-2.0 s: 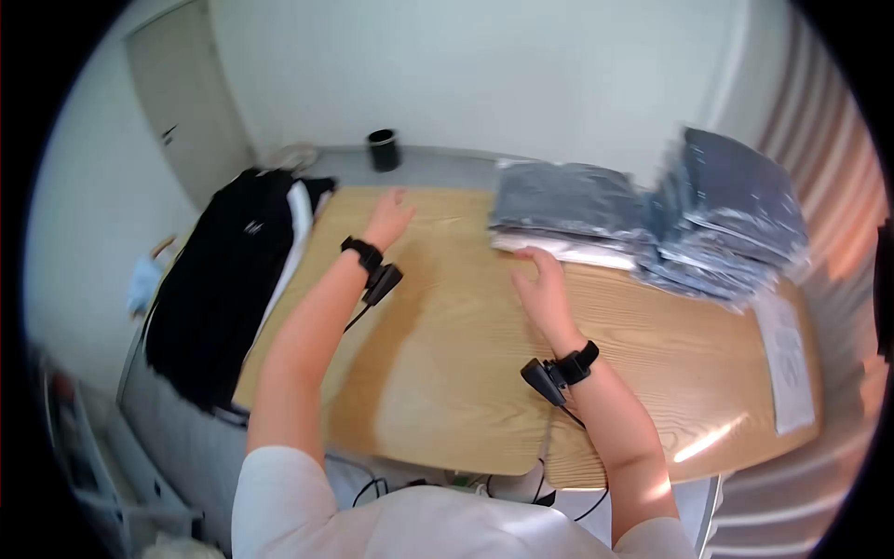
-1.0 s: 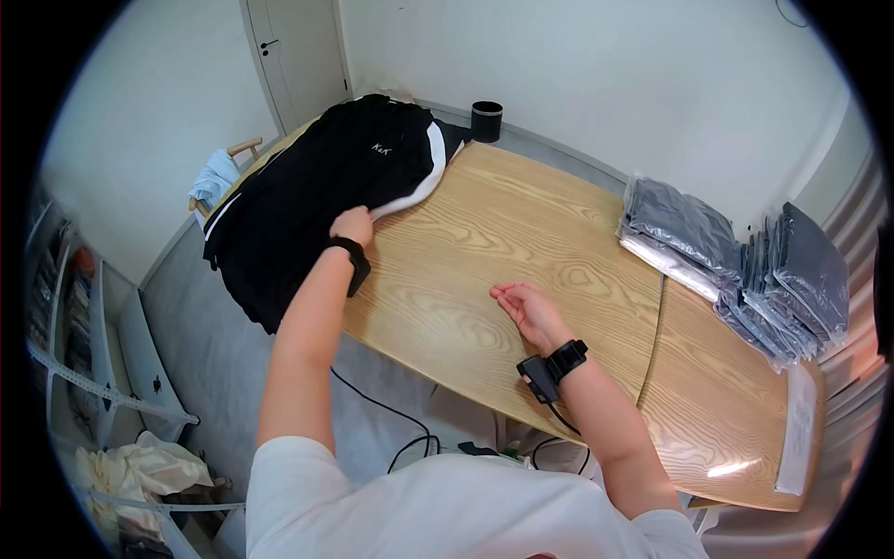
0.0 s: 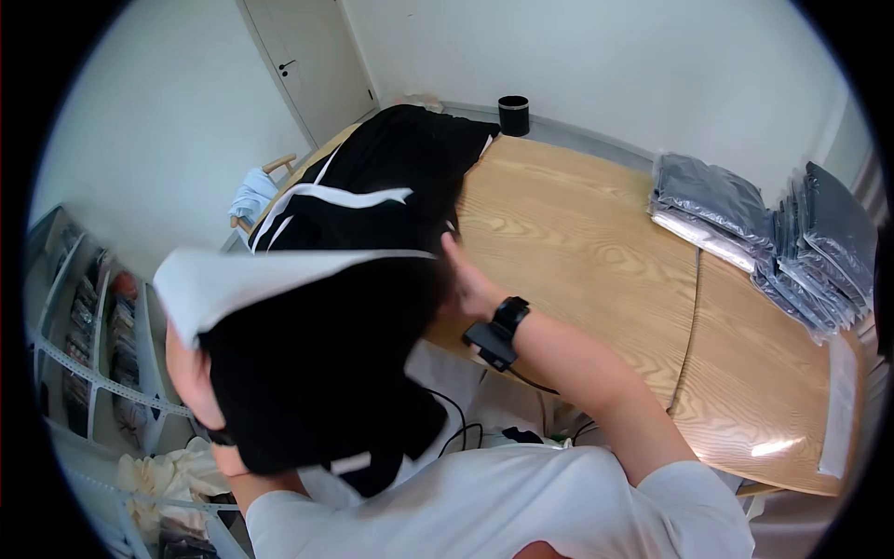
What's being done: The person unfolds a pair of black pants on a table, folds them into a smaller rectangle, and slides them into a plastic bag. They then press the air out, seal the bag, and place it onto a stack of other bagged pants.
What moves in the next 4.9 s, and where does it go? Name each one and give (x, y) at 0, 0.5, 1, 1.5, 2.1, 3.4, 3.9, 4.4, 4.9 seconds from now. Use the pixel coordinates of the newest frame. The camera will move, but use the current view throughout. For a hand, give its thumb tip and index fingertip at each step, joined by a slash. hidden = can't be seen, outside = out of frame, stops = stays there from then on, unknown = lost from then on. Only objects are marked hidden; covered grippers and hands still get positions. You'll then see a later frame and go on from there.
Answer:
black hoodie with white stripes: (328, 328) (392, 288) (554, 287) (567, 301) (577, 279) (576, 273) (564, 250) (578, 246) (568, 271)
left hand: (199, 322)/(193, 281) (120, 240)/(124, 201) (239, 143)/(245, 54) (483, 179)/(480, 167) (493, 152)/(496, 142) (490, 278)/(507, 254) (494, 356)/(500, 318) (480, 329)/(490, 315) (474, 339)/(482, 318)
right hand: (440, 232)/(433, 265) (677, 74)/(637, 69) (848, 184)/(848, 161) (711, 282)/(711, 278) (698, 333)/(692, 315) (671, 392)/(677, 359) (684, 311)/(693, 284) (767, 276)/(757, 270) (706, 376)/(714, 337)

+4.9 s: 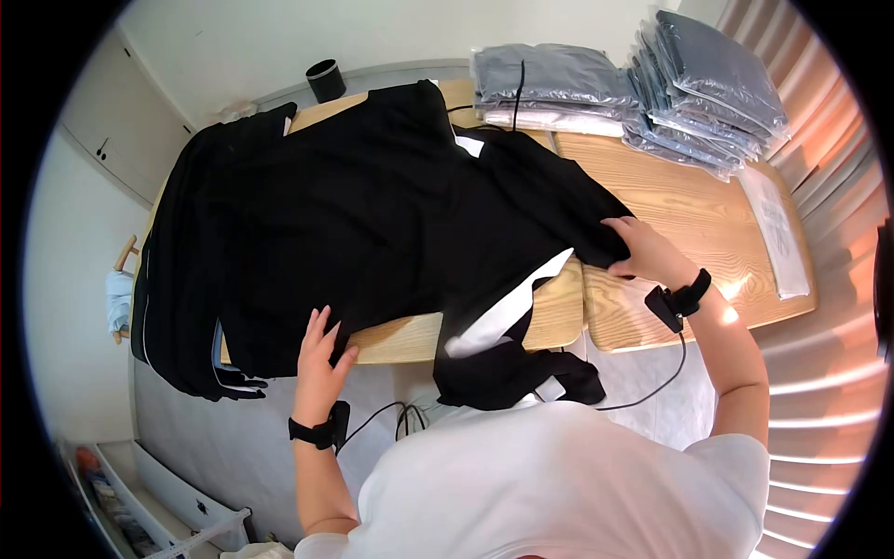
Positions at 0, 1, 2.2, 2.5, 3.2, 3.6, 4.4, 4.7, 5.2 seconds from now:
black hoodie with white stripes: (405, 224) (376, 263) (370, 300) (379, 301) (366, 253) (402, 236) (426, 232) (434, 233) (451, 252)
left hand: (344, 344)/(341, 319) (258, 394)/(250, 375) (230, 424)/(234, 411) (225, 427)/(220, 413) (212, 350)/(210, 342) (228, 374)/(211, 361) (292, 361)/(288, 316) (269, 371)/(277, 322) (268, 347)/(295, 308)
right hand: (613, 264)/(605, 220) (586, 382)/(578, 371) (642, 329)/(630, 307) (638, 344)/(641, 311) (531, 204)/(522, 198) (570, 348)/(573, 344) (576, 183)/(580, 178) (599, 240)/(617, 240) (647, 298)/(664, 301)

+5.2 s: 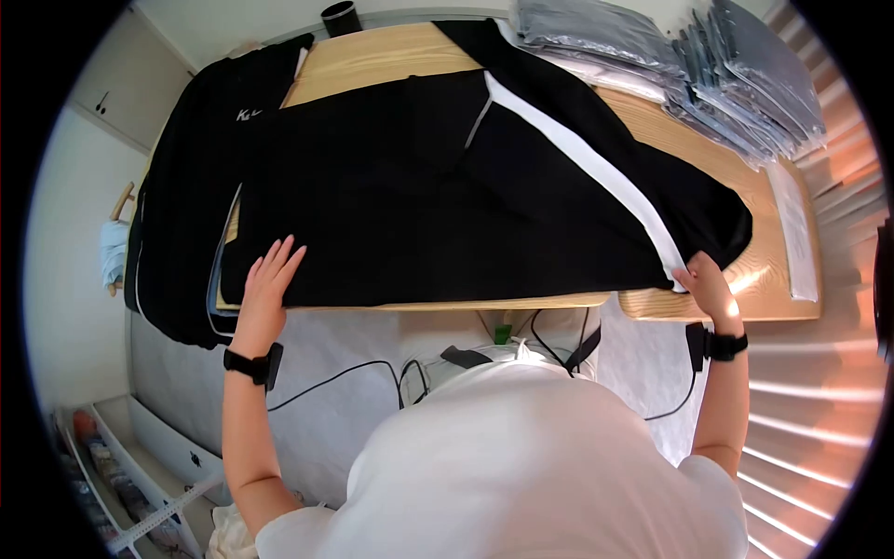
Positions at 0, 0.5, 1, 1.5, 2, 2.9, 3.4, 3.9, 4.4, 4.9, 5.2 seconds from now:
black hoodie with white stripes: (475, 196) (427, 190) (433, 193) (503, 206) (539, 204) (523, 210) (530, 199) (540, 211) (534, 205) (446, 205) (440, 195)
left hand: (269, 290)/(301, 245) (229, 260)/(221, 250) (241, 266)/(240, 258) (367, 120)/(375, 97) (453, 144)/(450, 129) (293, 324)/(295, 249) (483, 155)/(459, 126) (353, 80)/(368, 67) (245, 279)/(257, 250) (172, 135)/(196, 89) (234, 268)/(252, 238)
right hand: (675, 269)/(692, 276) (677, 255)/(676, 256) (677, 267)/(679, 269) (705, 264)/(700, 261) (680, 284)/(689, 261) (678, 279)/(691, 258) (676, 280)/(689, 261) (679, 281)/(686, 275) stops

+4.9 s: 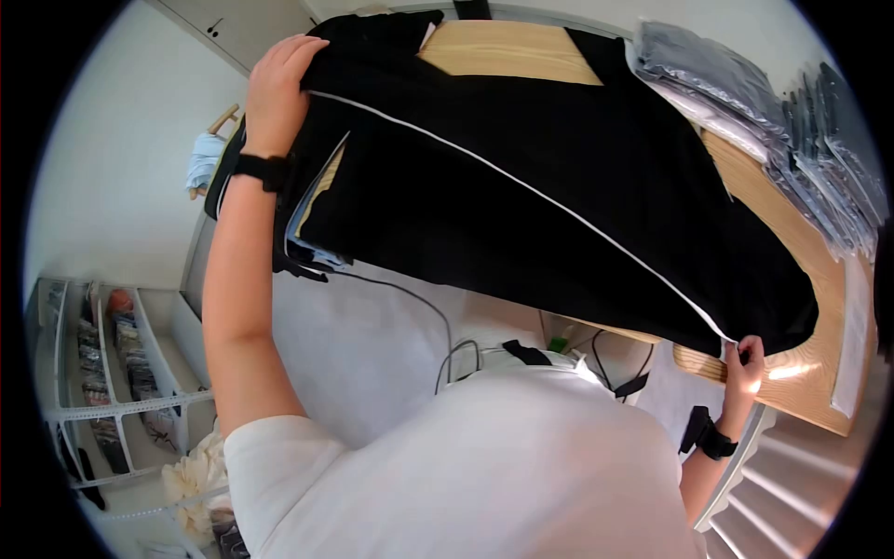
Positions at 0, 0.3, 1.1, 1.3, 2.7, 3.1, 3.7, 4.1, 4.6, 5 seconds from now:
black hoodie with white stripes: (538, 203) (534, 193) (585, 216) (585, 216) (547, 181) (519, 195) (571, 213) (571, 215) (601, 231) (621, 235)
left hand: (293, 71)/(324, 37) (323, 205)/(348, 183) (401, 229)/(409, 175) (433, 236)/(442, 189) (388, 86)/(391, 76) (332, 123)/(335, 112) (393, 147)/(407, 141) (413, 159)/(430, 154) (546, 183)/(597, 165) (573, 168)/(596, 172)
right hand: (732, 341)/(739, 348) (733, 346)/(740, 348) (720, 350)/(728, 304) (670, 322)/(690, 286) (646, 82)/(661, 91) (722, 108)/(716, 113) (664, 96)/(676, 104) (633, 73)/(641, 81) (729, 243)/(718, 222) (734, 204)/(732, 183)

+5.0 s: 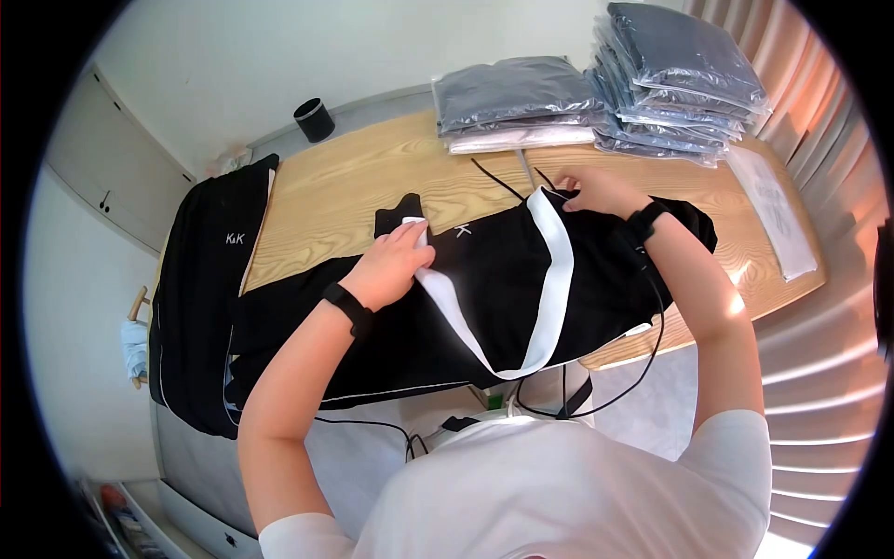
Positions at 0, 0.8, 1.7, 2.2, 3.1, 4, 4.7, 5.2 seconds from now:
black hoodie with white stripes: (475, 293) (462, 331) (479, 331) (459, 316) (429, 321) (467, 325) (428, 331) (405, 318)
left hand: (406, 263)/(426, 257) outside (371, 529)/(356, 499) (261, 512)/(242, 497) (252, 316)/(253, 303) (282, 382)/(278, 371) (261, 381)/(256, 364) (262, 298)/(258, 283)
right hand: (569, 202)/(560, 185) (589, 193)/(586, 183) (614, 218)/(598, 203) (618, 217)/(609, 212) (536, 224)/(511, 201) (449, 297)/(441, 285) (446, 309)/(449, 298) (463, 241)/(480, 232)

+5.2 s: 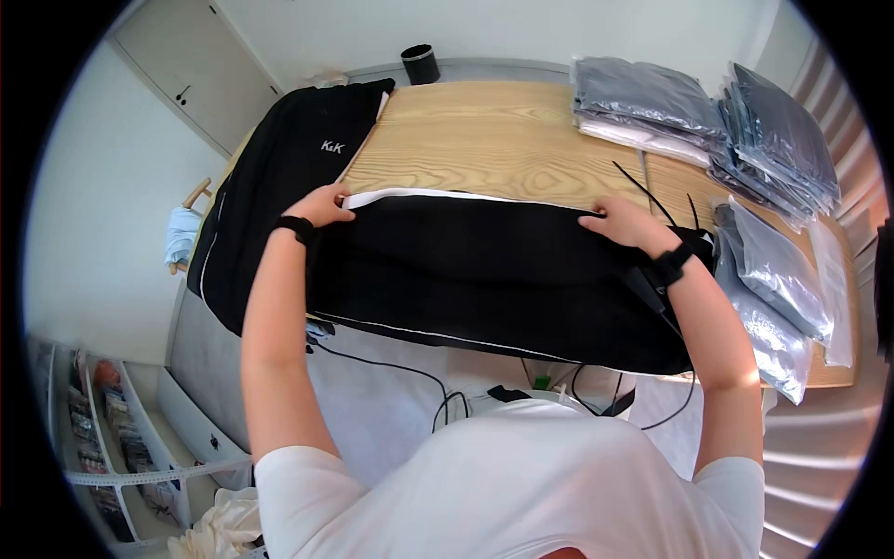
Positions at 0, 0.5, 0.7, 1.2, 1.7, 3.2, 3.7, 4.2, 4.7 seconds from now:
black hoodie with white stripes: (496, 273) (688, 295) stops
pair of bagged gray garments: (768, 296) (768, 296) (768, 296) (769, 308) (777, 267) (773, 204) (776, 236) (776, 232) (773, 246)
left hand: (351, 211)/(350, 195) (349, 170)/(345, 144) (478, 167)/(488, 118) (735, 286)/(776, 243) (746, 217)/(761, 196) (747, 216)/(749, 182) (740, 230)/(742, 203) (743, 231)/(746, 206) (741, 230)/(741, 220)
right hand: (583, 215)/(597, 213) (631, 257)/(634, 236) (710, 347)/(720, 310) (779, 390)/(807, 360) (825, 324)/(844, 306) (817, 252)/(814, 227) (820, 299)/(841, 265) (815, 293)/(823, 260) (813, 304)/(818, 274)

